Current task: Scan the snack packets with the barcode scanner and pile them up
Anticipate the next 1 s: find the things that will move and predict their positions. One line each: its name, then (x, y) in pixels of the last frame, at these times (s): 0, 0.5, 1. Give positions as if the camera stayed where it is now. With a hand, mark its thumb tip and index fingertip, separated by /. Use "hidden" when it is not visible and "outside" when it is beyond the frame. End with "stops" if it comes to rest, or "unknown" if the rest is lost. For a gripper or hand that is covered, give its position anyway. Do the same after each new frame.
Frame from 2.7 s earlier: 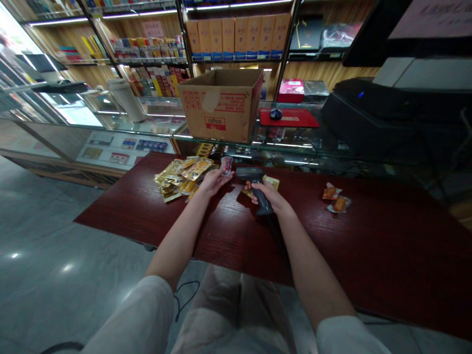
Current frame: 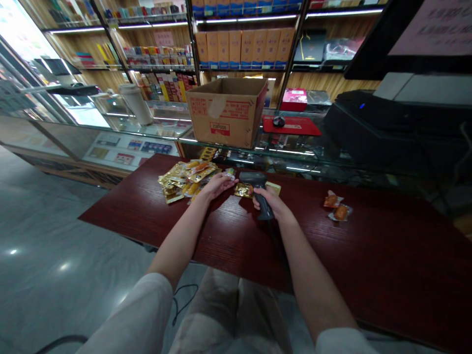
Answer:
black handheld barcode scanner: (259, 191) (258, 191) (282, 189)
clear-wrapped yellow snack packet: (229, 176) (230, 179) (196, 149)
left hand: (233, 178)/(230, 177) (233, 176)/(230, 174) (197, 161)/(198, 160)
right hand: (252, 189)/(252, 191) (251, 189)/(251, 191) (273, 186)/(273, 189)

